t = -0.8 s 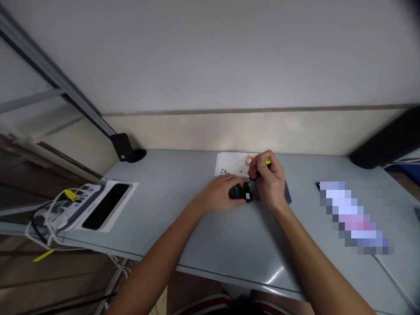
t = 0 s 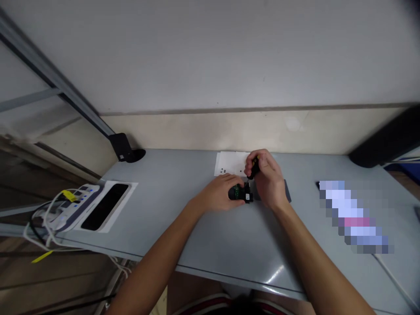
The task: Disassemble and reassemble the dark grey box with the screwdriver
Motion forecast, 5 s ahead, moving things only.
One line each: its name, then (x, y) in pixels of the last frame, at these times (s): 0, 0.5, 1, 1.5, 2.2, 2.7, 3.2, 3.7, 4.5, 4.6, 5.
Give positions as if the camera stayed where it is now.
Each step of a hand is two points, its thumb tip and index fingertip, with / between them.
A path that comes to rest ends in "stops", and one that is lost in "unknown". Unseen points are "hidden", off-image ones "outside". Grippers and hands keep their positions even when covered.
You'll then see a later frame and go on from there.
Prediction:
black and yellow screwdriver: (254, 170) (262, 166) (262, 166) (271, 165) (272, 165) (273, 164) (276, 162) (276, 161) (268, 167) stops
left hand: (243, 203)/(244, 191) (244, 202)/(242, 195) (244, 202)/(241, 196) (241, 202)/(242, 192) (242, 203)/(243, 189) (242, 203)/(243, 190) (242, 191)/(242, 194) (243, 191)/(243, 192) (245, 203)/(248, 187) stops
right hand: (258, 153)/(251, 163) (253, 152)/(259, 163) (254, 151)/(260, 161) (269, 145)/(271, 161) (277, 141)/(278, 160) (277, 142)/(278, 160) (281, 138)/(281, 160) (284, 138)/(282, 160) (263, 147)/(266, 162) stops

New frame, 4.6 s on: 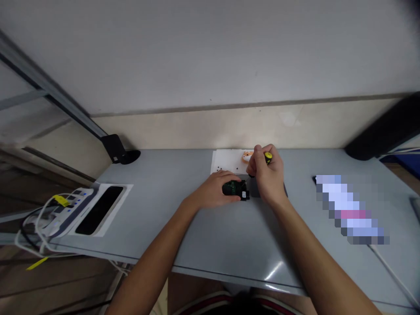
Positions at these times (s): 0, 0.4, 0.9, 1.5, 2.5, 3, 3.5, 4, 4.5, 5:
black and yellow screwdriver: (262, 164) (260, 164) (250, 169) (251, 168) (254, 165) (258, 164) (260, 164) (256, 169) (259, 159) (259, 157)
left hand: (241, 200)/(244, 184) (241, 200)/(245, 185) (241, 199)/(243, 185) (240, 199)/(237, 192) (240, 199)/(238, 192) (240, 198)/(240, 193) (240, 199)/(239, 193) (241, 198)/(240, 191) (240, 199)/(239, 191) (210, 174)/(218, 179)
right hand: (256, 143)/(261, 159) (254, 144)/(259, 159) (251, 149)/(251, 160) (253, 149)/(250, 161) (259, 144)/(245, 147) (265, 142)/(250, 152) (264, 141)/(258, 160) (253, 144)/(257, 160) (266, 144)/(263, 153) (264, 145)/(264, 153)

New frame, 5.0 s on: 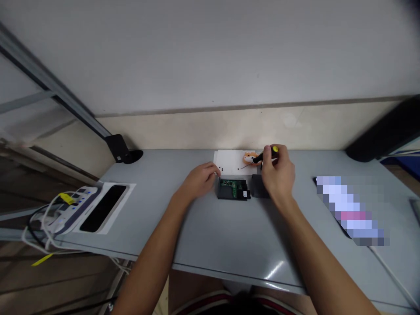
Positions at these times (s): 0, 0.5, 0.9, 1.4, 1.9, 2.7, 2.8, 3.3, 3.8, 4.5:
black and yellow screwdriver: (260, 157) (257, 157) (252, 158) (251, 158) (248, 161) (242, 166) (242, 166) (230, 162) (237, 162) (228, 163)
left hand: (212, 174)/(219, 179) (216, 174)/(224, 177) (226, 175)/(228, 175) (226, 174)/(226, 176) (224, 176)/(227, 175) (215, 177)/(223, 182) (215, 177)/(223, 182) stops
right hand: (265, 146)/(264, 153) (263, 145)/(262, 152) (262, 145)/(257, 152) (261, 146)/(257, 152) (253, 148)/(253, 153) (244, 154)/(245, 158) (244, 154)/(245, 159) (227, 151)/(231, 157) (234, 142)/(239, 153) (220, 148)/(226, 157)

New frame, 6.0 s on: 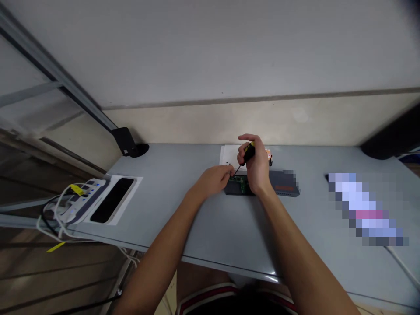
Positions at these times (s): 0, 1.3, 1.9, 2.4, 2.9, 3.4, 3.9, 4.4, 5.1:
right hand: (257, 132)/(240, 142) (246, 137)/(240, 142) (250, 135)/(246, 140) (255, 133)/(240, 139) (251, 136)/(250, 149) (245, 137)/(249, 147) (243, 138)/(240, 144) (253, 133)/(243, 137) (245, 138)/(254, 150)

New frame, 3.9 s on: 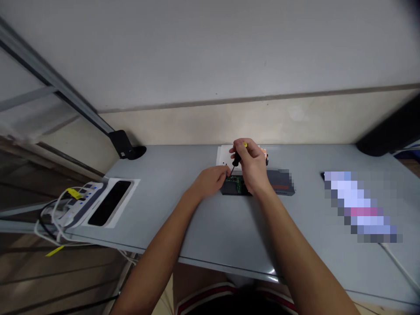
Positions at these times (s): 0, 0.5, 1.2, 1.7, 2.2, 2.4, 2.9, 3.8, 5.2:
black and yellow screwdriver: (237, 159) (241, 155) (248, 158) (249, 155) (285, 181) (293, 182) (265, 186) (275, 158) (272, 160)
dark grey box base with circuit board: (237, 186) (237, 185) (236, 185) (236, 185) (238, 185) (241, 184) (240, 187) (244, 190) (245, 175)
dark grey box cover: (278, 182) (278, 182) (278, 182) (278, 182) (271, 182) (273, 181) (247, 185) (245, 185) (245, 171)
left hand: (222, 175)/(227, 180) (222, 175)/(228, 179) (222, 175)/(230, 179) (222, 175)/(230, 179) (224, 191)/(227, 173) (225, 197)/(229, 178) (229, 197)/(233, 176) (234, 199)/(235, 176) (233, 168)/(229, 182)
right hand: (236, 139)/(234, 145) (246, 133)/(237, 138) (239, 139)/(248, 151) (253, 138)/(250, 144) (277, 191)/(269, 174) (278, 190)/(272, 177) (256, 198)/(247, 182) (285, 145)/(276, 157) (284, 150)/(277, 158)

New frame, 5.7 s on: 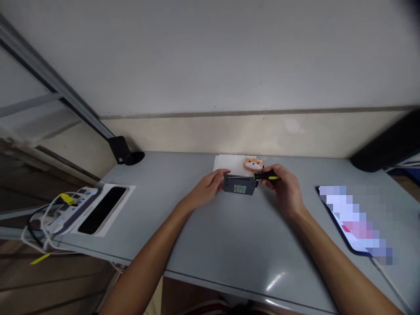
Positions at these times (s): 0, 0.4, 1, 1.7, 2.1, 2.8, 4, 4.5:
black and yellow screwdriver: (262, 176) (261, 177) (262, 176) (269, 171) (269, 171) (268, 168) (251, 175) (247, 181)
dark grey box base with circuit board: (239, 186) (240, 186) (240, 186) (241, 187) (241, 187) (241, 187) (241, 208) (242, 205)
dark grey box cover: (239, 179) (240, 179) (240, 179) (241, 179) (241, 179) (241, 179) (245, 203) (245, 199)
left hand: (224, 172)/(231, 174) (221, 170)/(229, 172) (225, 177)/(231, 174) (225, 180)/(231, 178) (225, 181)/(230, 178) (228, 180)/(233, 179) (239, 207)/(246, 206) (241, 204)/(246, 203)
right hand: (272, 166)/(265, 174) (270, 169)/(263, 174) (271, 169)/(266, 174) (280, 164)/(276, 168) (280, 164)/(275, 169) (282, 158)/(272, 165) (253, 171)/(249, 174) (250, 182)/(244, 180)

